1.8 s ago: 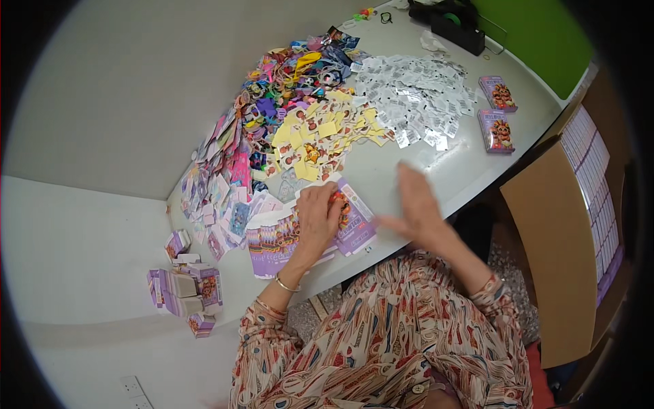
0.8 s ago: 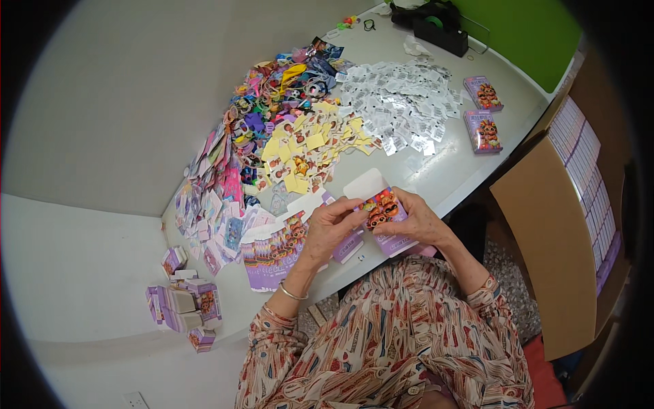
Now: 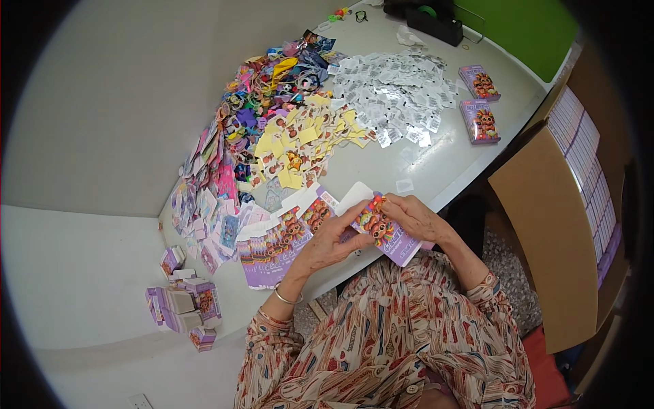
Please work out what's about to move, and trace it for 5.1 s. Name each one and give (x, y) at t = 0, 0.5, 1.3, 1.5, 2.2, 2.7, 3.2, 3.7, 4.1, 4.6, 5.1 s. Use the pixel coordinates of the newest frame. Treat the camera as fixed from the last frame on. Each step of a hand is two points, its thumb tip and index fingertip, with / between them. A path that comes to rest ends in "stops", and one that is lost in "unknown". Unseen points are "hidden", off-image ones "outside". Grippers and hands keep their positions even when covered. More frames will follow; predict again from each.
purple cartoon-printed box: (386, 229) (393, 227) (390, 231) (389, 230) (392, 222) (449, 163) (457, 154) stops
purple cartoon-printed box: (319, 215) (319, 215) (319, 215) (319, 215) (319, 215) (333, 219) (346, 210) (366, 202) (375, 216) (376, 221) (379, 216)
left hand: (372, 240)/(369, 202) (370, 226)/(367, 202) (361, 217)/(365, 202) (359, 213)/(363, 199) (363, 221)/(362, 207) (329, 222)/(316, 192) (339, 201)/(335, 190) (352, 211)/(341, 184) (360, 221)/(354, 190) (367, 232)/(368, 195) (360, 206)/(363, 191)
right hand: (381, 206)/(378, 216) (390, 206)/(381, 202) (385, 212)/(382, 207) (385, 211)/(382, 207) (393, 202)/(386, 191) (451, 145)/(459, 123) (341, 240)/(358, 184) (356, 223)/(377, 184) (365, 242)/(379, 202) (371, 243)/(380, 205) (374, 238)/(386, 200)

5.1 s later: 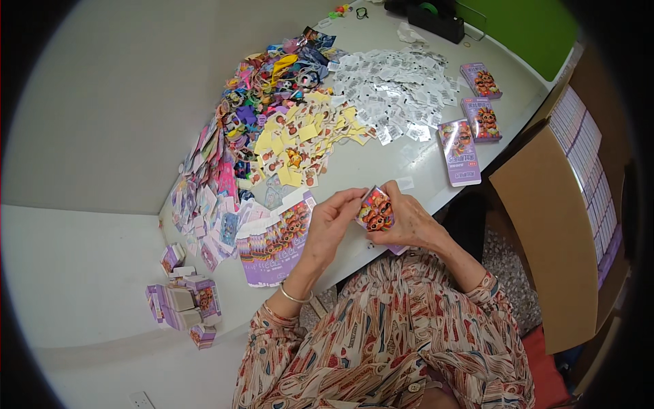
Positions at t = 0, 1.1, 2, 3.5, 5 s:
purple cartoon-printed box: (460, 152) (460, 152) (415, 182) (418, 175) (462, 158)
purple cartoon-printed box: (378, 214) (358, 184) stops
left hand: (359, 203)/(363, 189) (343, 184)/(335, 162) (399, 160)/(402, 150) (313, 179)/(309, 165) (402, 177)/(399, 172)
right hand: (374, 236)/(385, 197) (419, 175)/(455, 137) (410, 204)/(425, 155) (417, 198)/(431, 150) (446, 182)/(462, 142)

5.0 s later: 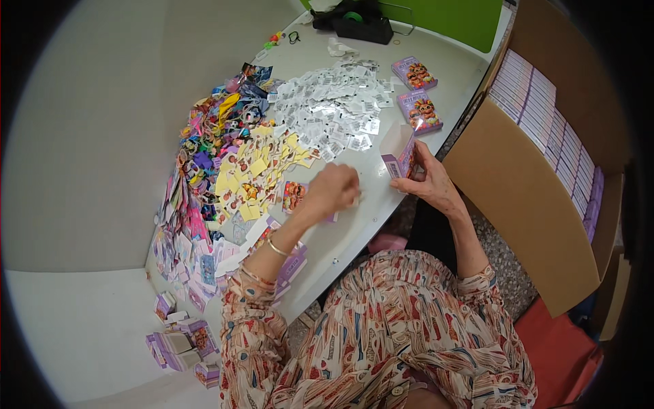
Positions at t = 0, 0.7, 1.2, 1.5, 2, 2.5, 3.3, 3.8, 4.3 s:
purple cartoon-printed box: (402, 156) (377, 174) (366, 179) (359, 170) (350, 173) (355, 174) (358, 175) stops
small silver packet: (357, 198) (336, 152) hidden hidden hidden hidden hidden hidden hidden
bunch of hair ties and small trinkets: hidden hidden hidden hidden (248, 129) (248, 131) (221, 230) (217, 238) (229, 242)
left hand: (354, 188)/(351, 184) (331, 158)/(329, 158) (347, 177)/(350, 165) (317, 150)/(319, 140) (249, 131)/(243, 132) (239, 138)/(240, 135) (235, 239)/(225, 221) (227, 248)/(218, 243) (235, 247)/(227, 241)
right hand: (395, 183)/(406, 140) (379, 198)/(390, 148) (369, 203)/(377, 154) (357, 193)/(372, 147) (350, 197)/(363, 152) (352, 197)/(364, 151) (354, 195)/(364, 151) stops

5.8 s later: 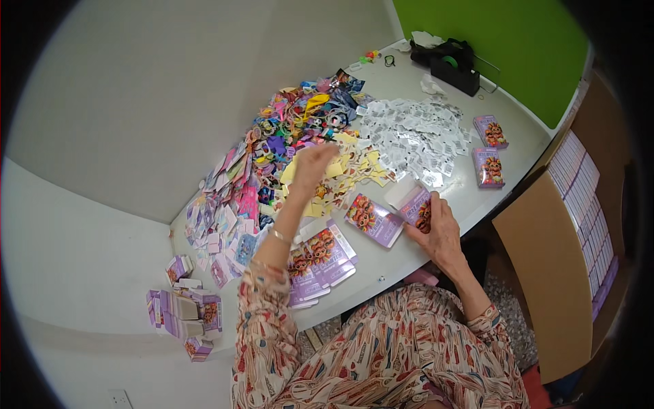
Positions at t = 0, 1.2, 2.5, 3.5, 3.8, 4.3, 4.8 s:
purple cartoon-printed box: (415, 207) (413, 206) (426, 212) (431, 215) (442, 201) (444, 205) (451, 211)
bunch of hair ties and small trinkets: (333, 149) (384, 176) hidden hidden hidden hidden hidden
left hand: (337, 155)/(339, 152) (370, 163)/(374, 161) (403, 206)/(406, 196) (407, 217)/(419, 208) (414, 221)/(415, 198) (426, 221)/(432, 204) (424, 223)/(432, 203)
right hand: (411, 229)/(432, 192) (402, 229)/(423, 195) (404, 229)/(430, 196) (413, 235)/(436, 200) (416, 224)/(453, 186) (420, 230)/(446, 193) (419, 233)/(445, 194)

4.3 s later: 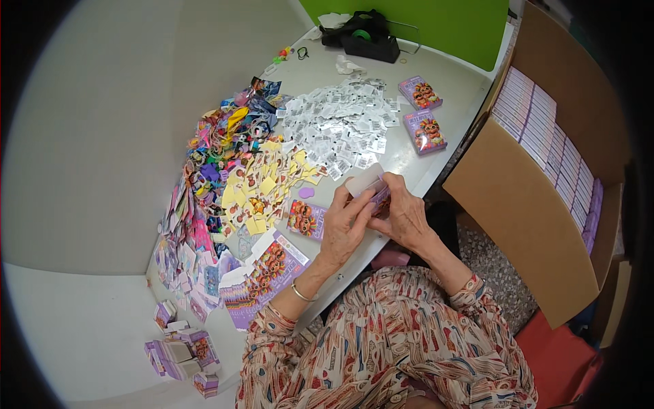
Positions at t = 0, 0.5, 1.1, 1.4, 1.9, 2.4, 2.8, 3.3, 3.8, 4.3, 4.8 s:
purple cartoon-printed box: (372, 191) (381, 195) (379, 200) (377, 200) (377, 197) (419, 129) (404, 120) (396, 96) (400, 113) stops
purple cartoon-printed box: (311, 220) (311, 220) (311, 220) (311, 220) (311, 220) (311, 220) (311, 220) (311, 220) (320, 223) (349, 201) (353, 200)
left hand: (371, 207)/(372, 188) (369, 209)/(370, 188) (368, 193)/(367, 182) (362, 200)/(365, 185) (360, 210)/(360, 187) (367, 178)/(358, 154) (366, 214)/(360, 190) (321, 228)/(312, 207) (311, 241)/(316, 200) (312, 202)/(310, 186) (263, 181)/(258, 180)
right hand: (369, 217)/(385, 172) (370, 220)/(385, 173) (372, 219)/(382, 172) (370, 221)/(382, 171) (367, 214)/(383, 167) (401, 145)/(431, 108) (403, 139)/(415, 100) (388, 109)/(396, 77) (372, 125)/(378, 83) (357, 231)/(360, 171) (368, 221)/(373, 171)

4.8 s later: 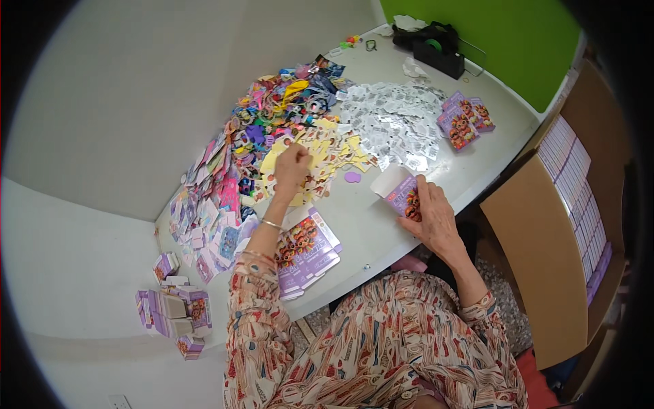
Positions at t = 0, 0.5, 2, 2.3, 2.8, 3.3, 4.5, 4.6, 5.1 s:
purple cartoon-printed box: (403, 195) (419, 200) (454, 207) (473, 205) (439, 200) (395, 189) (379, 191) stops
purple fabric hair clip: (254, 134) (254, 134) (254, 134) (254, 134) (254, 134) (254, 134) (337, 194) (346, 200) (346, 200)
left hand: (309, 157)/(304, 154) (399, 171)/(402, 164) (414, 177)/(415, 174) (420, 171)/(418, 167) (414, 171)/(416, 167) (326, 143)/(332, 140) (322, 189)/(313, 174) (287, 182)/(277, 174) (240, 194)/(232, 201)
right hand: (405, 220)/(423, 174) (417, 226)/(434, 182) (444, 229)/(469, 191) (459, 228)/(489, 194) (435, 228)/(457, 187) (385, 214)/(405, 172) (379, 212)/(396, 174) stops

